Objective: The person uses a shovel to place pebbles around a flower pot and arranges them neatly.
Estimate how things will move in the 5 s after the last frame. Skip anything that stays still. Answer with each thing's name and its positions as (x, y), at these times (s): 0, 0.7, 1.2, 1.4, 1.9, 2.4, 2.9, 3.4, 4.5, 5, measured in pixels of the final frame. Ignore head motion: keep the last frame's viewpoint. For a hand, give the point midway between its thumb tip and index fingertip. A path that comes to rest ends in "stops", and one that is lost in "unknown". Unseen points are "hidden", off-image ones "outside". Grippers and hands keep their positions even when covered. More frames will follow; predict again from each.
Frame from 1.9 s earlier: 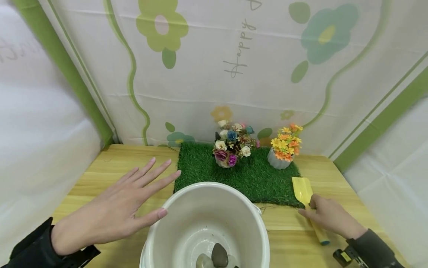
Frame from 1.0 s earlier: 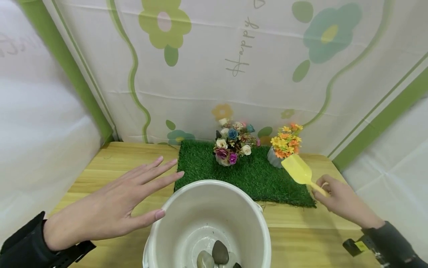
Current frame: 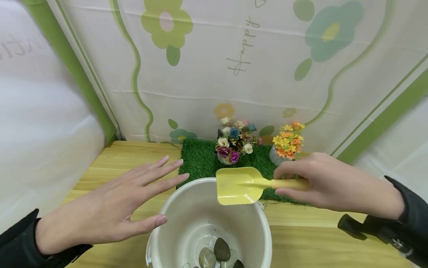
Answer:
yellow toy shovel: (258, 184) (239, 215) (237, 229) (239, 232) (235, 238) (233, 240) (231, 242) (231, 240) (228, 241) (225, 243)
left hand: (174, 200) (182, 205) (183, 209) (183, 211) (183, 217) (185, 219) (186, 220) (168, 217) stops
right hand: (279, 193) (260, 208) (255, 213) (253, 213) (244, 219) (240, 231) (241, 232) (242, 230) (240, 226) (232, 225)

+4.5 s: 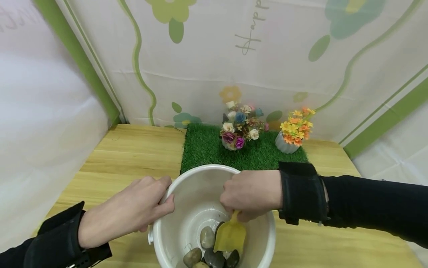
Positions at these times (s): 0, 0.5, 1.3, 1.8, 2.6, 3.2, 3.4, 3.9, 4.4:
yellow toy shovel: (231, 230) (227, 232) (230, 237) (223, 214) (228, 210) (233, 216) (232, 215) (226, 223) (225, 223)
round dark gray pebble: (214, 258) (214, 258) (210, 248) (216, 239) (216, 239) (216, 239) (216, 239) (208, 244) (206, 246)
dark brown pebble: (219, 227) (219, 227) (219, 227) (219, 227) (219, 227) (227, 227) (225, 229) (219, 246) (218, 247)
right hand: (244, 215) (235, 214) (239, 218) (235, 199) (231, 199) (229, 202) (235, 202) (235, 210) (238, 210)

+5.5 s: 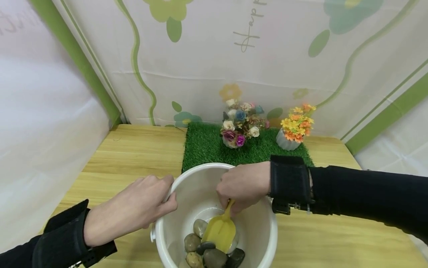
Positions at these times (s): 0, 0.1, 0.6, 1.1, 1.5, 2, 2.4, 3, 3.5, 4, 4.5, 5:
yellow toy shovel: (223, 226) (223, 226) (225, 229) (225, 229) (226, 234) (226, 236) (227, 236) (225, 236) (226, 236) (220, 238) stops
round dark gray pebble: (206, 246) (206, 246) (206, 248) (206, 249) (210, 256) (206, 257) (224, 252) (221, 252) (219, 253) (212, 253) stops
right hand: (233, 218) (233, 218) (238, 220) (238, 220) (236, 227) (234, 228) (238, 233) (236, 234) (237, 234) (230, 235) stops

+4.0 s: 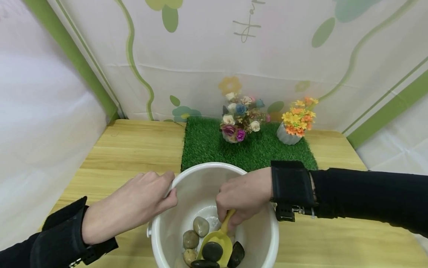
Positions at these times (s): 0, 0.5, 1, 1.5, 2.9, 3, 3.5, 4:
yellow toy shovel: (220, 237) (220, 236) (219, 235) (219, 234) (228, 232) (229, 233) (227, 233) (225, 232)
round dark gray pebble: (212, 252) (213, 252) (215, 252) (214, 251) (219, 254) (220, 258) (215, 263) (207, 262)
right hand: (231, 233) (231, 232) (229, 232) (228, 231) (241, 227) (241, 227) (240, 227) (237, 222)

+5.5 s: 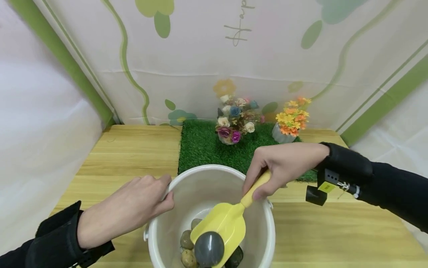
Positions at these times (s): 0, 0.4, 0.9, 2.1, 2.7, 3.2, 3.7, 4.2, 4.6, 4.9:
yellow toy shovel: (231, 215) (257, 184) (285, 158) (303, 156) (301, 158) (304, 156) (323, 144) (308, 128) (262, 156) (238, 173)
round dark gray pebble: (209, 248) (230, 201) (258, 160) (284, 151) (281, 154) (277, 155) stops
right hand: (252, 200) (281, 175) (312, 156) (325, 160) (318, 161) (320, 158) (344, 146) (341, 130) (295, 152) (266, 167)

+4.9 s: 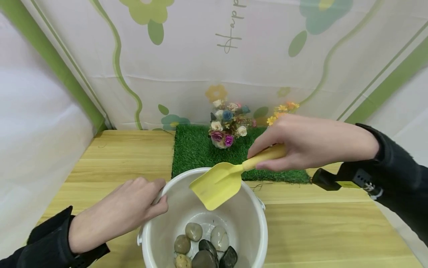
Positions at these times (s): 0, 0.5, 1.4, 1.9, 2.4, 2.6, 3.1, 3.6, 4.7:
yellow toy shovel: (231, 174) (221, 183) (215, 211) (216, 220) (214, 227) (214, 226) (211, 236) stops
right hand: (258, 168) (244, 177) (230, 196) (228, 206) (224, 214) (224, 212) (222, 223) (221, 229) (222, 225)

